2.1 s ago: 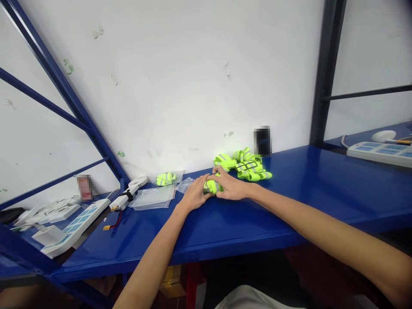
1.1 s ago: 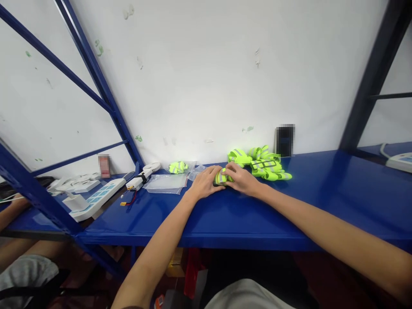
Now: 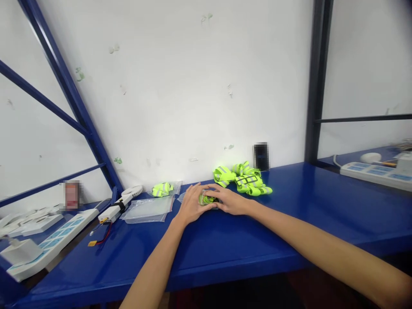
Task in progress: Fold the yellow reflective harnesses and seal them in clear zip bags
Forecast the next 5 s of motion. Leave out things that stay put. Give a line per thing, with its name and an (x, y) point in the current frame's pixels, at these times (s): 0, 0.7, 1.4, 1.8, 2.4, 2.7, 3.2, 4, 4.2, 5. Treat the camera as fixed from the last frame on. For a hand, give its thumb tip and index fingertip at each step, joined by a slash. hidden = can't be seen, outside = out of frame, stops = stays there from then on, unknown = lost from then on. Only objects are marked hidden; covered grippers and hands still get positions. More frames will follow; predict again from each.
yellow reflective harness: (206, 199) (207, 202) (198, 202) (194, 202) (196, 201) stops
clear zip bag: (195, 198) (212, 203) (204, 198) (202, 195) (205, 199) stops
left hand: (216, 205)/(212, 187) (208, 186)/(211, 180) (211, 179)/(211, 182) (203, 176)/(203, 179) (213, 181)/(213, 182) (211, 180)/(211, 184) (210, 180)/(210, 183) (210, 180)/(210, 184) (210, 181)/(211, 184) (212, 182)/(213, 186)
right hand: (216, 203)/(204, 196) (222, 191)/(219, 188) (215, 191)/(216, 198) (216, 194)/(217, 197) (215, 190)/(213, 182) (215, 194)/(215, 191) (214, 194)/(215, 196) (214, 193)/(216, 196) (215, 191)/(215, 192) (213, 185)/(211, 187)

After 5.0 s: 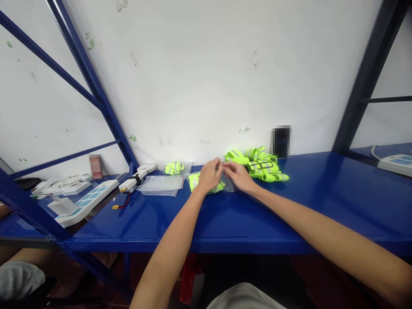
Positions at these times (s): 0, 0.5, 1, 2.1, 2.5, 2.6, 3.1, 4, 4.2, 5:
yellow reflective harness: (206, 182) (208, 182) (205, 182) (203, 182) (199, 163) stops
clear zip bag: (216, 180) (219, 180) (217, 179) (209, 179) (202, 161) stops
yellow reflective harness: (236, 157) (236, 157) (236, 157) (236, 157) (236, 157) (236, 157) (228, 165) (224, 183) (223, 183) (216, 176)
left hand: (222, 164)/(222, 168) (222, 163)/(222, 169) (216, 161)/(218, 166) (212, 159)/(216, 158) (205, 167)/(205, 163) (205, 173)/(204, 169) (215, 172)/(218, 166) (219, 189)/(222, 170) (215, 188)/(219, 174) (197, 170)/(201, 169)
right hand: (222, 168)/(220, 170) (223, 169)/(224, 174) (225, 180)/(228, 184) (219, 182)/(225, 186) (212, 157)/(214, 161) (216, 156)/(219, 156) (223, 167)/(223, 161) (228, 177)/(219, 174) (234, 175)/(222, 171) (231, 168)/(235, 171)

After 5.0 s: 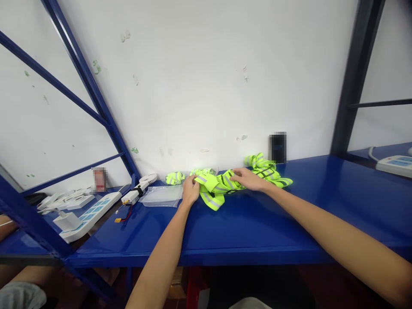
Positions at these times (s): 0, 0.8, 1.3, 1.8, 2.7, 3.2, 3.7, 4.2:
yellow reflective harness: (215, 186) (227, 196) (221, 213) (223, 216) (232, 223) (235, 226) stops
left hand: (197, 180)/(201, 179) (214, 181)/(212, 165) (204, 175)/(206, 179) (205, 173)/(218, 175) (209, 178)/(207, 178) (222, 182)/(213, 170) (216, 178)/(213, 178) (212, 180)/(216, 181)
right hand: (230, 177)/(234, 180) (229, 165)/(226, 173) (229, 191)/(222, 184) (227, 177)/(219, 173) (232, 163)/(226, 166) (233, 163)/(231, 164) (228, 173)/(223, 172) (231, 174)/(228, 177)

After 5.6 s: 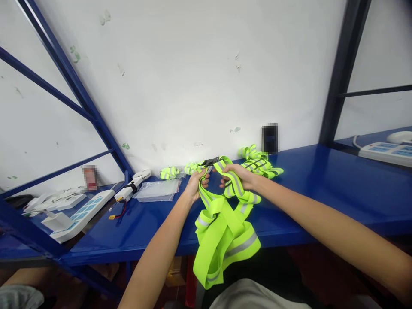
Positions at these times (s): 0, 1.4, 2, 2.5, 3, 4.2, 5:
yellow reflective harness: (225, 219) (226, 224) (227, 222) (221, 215) (221, 210) (217, 191) (214, 187)
left hand: (209, 169)/(206, 172) (212, 181)/(210, 171) (205, 167)/(214, 167) (214, 175)/(208, 164) (212, 174)/(204, 163) (214, 176)/(213, 169) (211, 171)/(210, 165)
right hand: (223, 172)/(222, 174) (222, 174)/(216, 175) (222, 171)/(215, 167) (222, 167)/(223, 157) (220, 169)/(218, 159) (225, 172)/(222, 163) (224, 166)/(219, 153)

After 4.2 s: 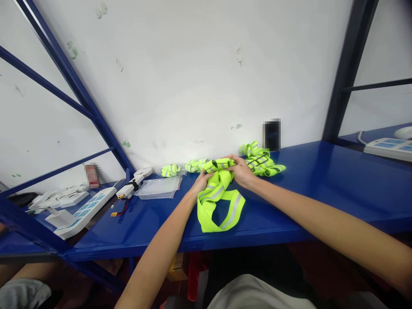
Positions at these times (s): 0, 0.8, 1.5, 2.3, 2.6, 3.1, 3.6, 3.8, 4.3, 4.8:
yellow reflective harness: (218, 189) (214, 184) (214, 179) (213, 181) (212, 175) (214, 169) (215, 168) (219, 165) (219, 172) (215, 177)
left hand: (215, 173)/(214, 166) (211, 168)/(210, 162) (214, 170)/(213, 168) (210, 166)/(216, 170) (210, 168)/(213, 168) (215, 171)/(217, 170) (218, 179)/(209, 164) (219, 179)/(215, 166) (215, 183)/(219, 174) (212, 171)/(214, 169)
right hand: (226, 169)/(222, 160) (225, 163)/(219, 150) (220, 175)/(216, 159) (230, 173)/(212, 170) (220, 169)/(223, 147) (222, 169)/(220, 156) (226, 169)/(220, 155) (229, 166)/(225, 153) (231, 172)/(217, 162) (213, 188)/(211, 178)

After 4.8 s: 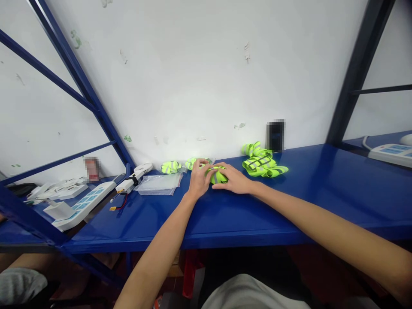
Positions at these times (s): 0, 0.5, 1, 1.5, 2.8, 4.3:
yellow reflective harness: (216, 175) (216, 178) (220, 177) (222, 180) (215, 170) (225, 166)
clear zip bag: (160, 183) (160, 183) (160, 183) (160, 183) (174, 175) (204, 168)
left hand: (214, 169)/(216, 167) (214, 168)/(214, 168) (217, 170)/(216, 160) (227, 187)/(223, 175) (183, 168)/(187, 170) (218, 173)/(214, 179)
right hand: (214, 186)/(213, 176) (215, 178)/(220, 175) (222, 167)/(229, 174) (222, 169)/(221, 169) (221, 175)/(215, 164) (224, 163)/(229, 152)

